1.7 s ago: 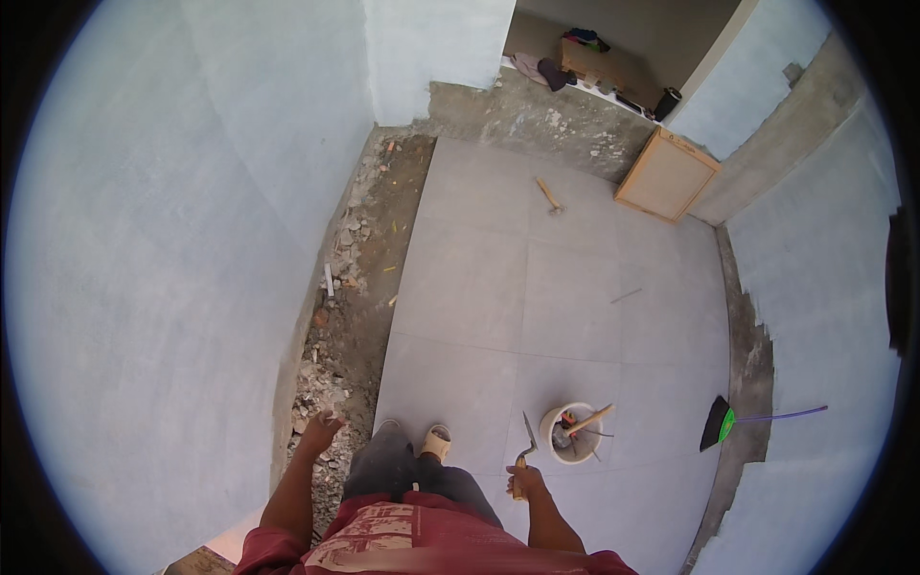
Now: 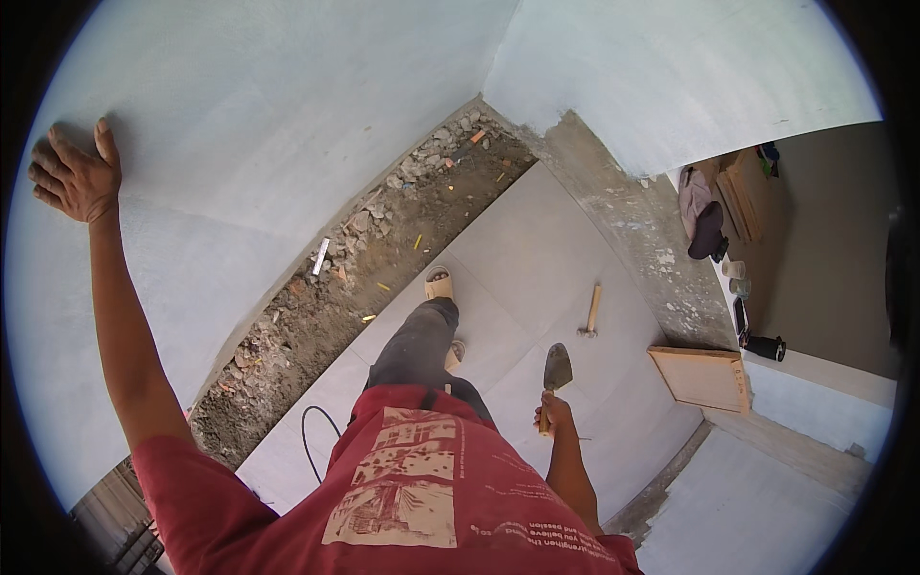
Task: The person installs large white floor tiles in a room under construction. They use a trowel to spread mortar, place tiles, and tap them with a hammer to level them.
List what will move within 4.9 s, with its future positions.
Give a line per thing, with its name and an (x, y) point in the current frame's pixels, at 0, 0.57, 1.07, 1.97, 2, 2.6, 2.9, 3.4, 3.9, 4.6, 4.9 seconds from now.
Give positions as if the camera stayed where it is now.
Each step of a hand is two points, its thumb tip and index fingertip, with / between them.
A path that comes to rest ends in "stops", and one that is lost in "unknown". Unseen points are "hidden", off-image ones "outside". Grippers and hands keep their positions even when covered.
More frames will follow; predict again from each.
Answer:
wooden-handled steel trowel: (552, 385) (535, 273) (501, 247) (493, 234) (494, 234) (508, 237) (514, 255) (534, 291) (531, 301) (553, 283) (560, 273)
claw hammer with orange and black handle: (471, 142) (471, 142) (471, 142) (476, 153) (477, 152) (493, 161) (461, 259) (447, 466) (440, 501) stops
left hand: (112, 124)/(55, 118) (153, 116)/(83, 173) (432, 243)/(407, 236) (468, 183)/(453, 179) (471, 183)/(457, 180) (514, 180)/(503, 191) (489, 263)/(492, 276) (458, 458)/(465, 457) (467, 507)/(472, 511) (536, 334)/(537, 339) (594, 315)/(599, 318)
right hand: (544, 393)/(541, 402) (530, 280)/(528, 289) (498, 252)/(496, 260) (489, 236)/(492, 244) (489, 236)/(492, 244) (512, 256)/(510, 262) (513, 261)/(514, 267) (542, 295)/(547, 293) (542, 306)/(545, 304) (558, 293)/(563, 293) (567, 282)/(571, 284)

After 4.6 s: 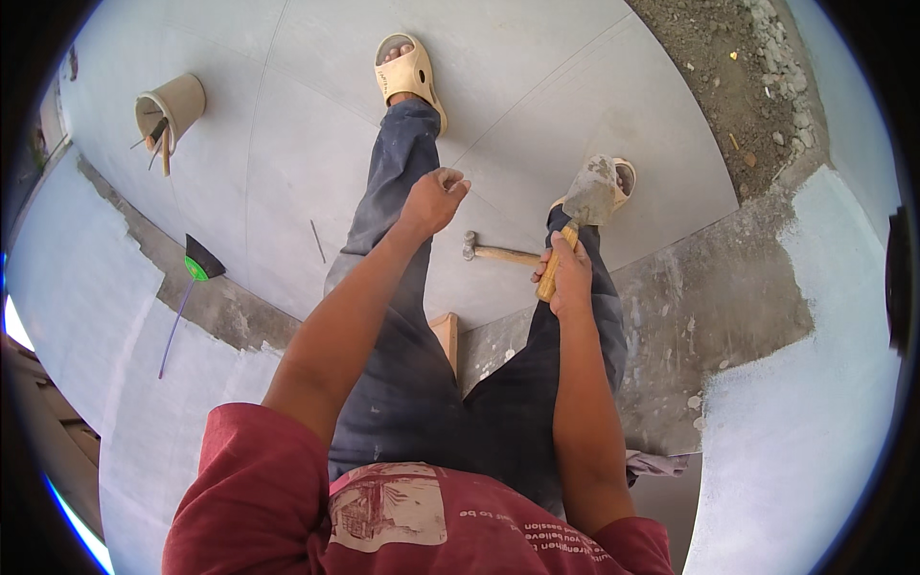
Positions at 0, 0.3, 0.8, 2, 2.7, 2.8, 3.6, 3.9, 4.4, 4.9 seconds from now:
wooden-handled steel trowel: (576, 223) (595, 238) (528, 256) (514, 230) (564, 241) (593, 244) (733, 236) (728, 234) (742, 216) (730, 194)
wooden-handled hammer: (502, 253) (502, 253) (469, 244) (109, 214) (135, 109) (135, 109) hidden hidden hidden hidden
left hand: (466, 185)/(455, 180) (505, 274)/(498, 277) (495, 253)/(504, 255) (127, 199)/(134, 196) (473, 255)/(467, 243) (522, 283)/(512, 266) (522, 211)/(482, 109) (524, 211)/(492, 124) (528, 224)/(492, 143) (529, 224)/(492, 144)
right hand: (557, 235)/(555, 242) (577, 254)/(572, 257) (513, 288)/(505, 285) (507, 253)/(511, 252) (546, 262)/(543, 254) (569, 262)/(569, 252) (718, 253)/(724, 245) (718, 240)/(712, 240) (734, 224)/(730, 233) (720, 207)/(712, 208)

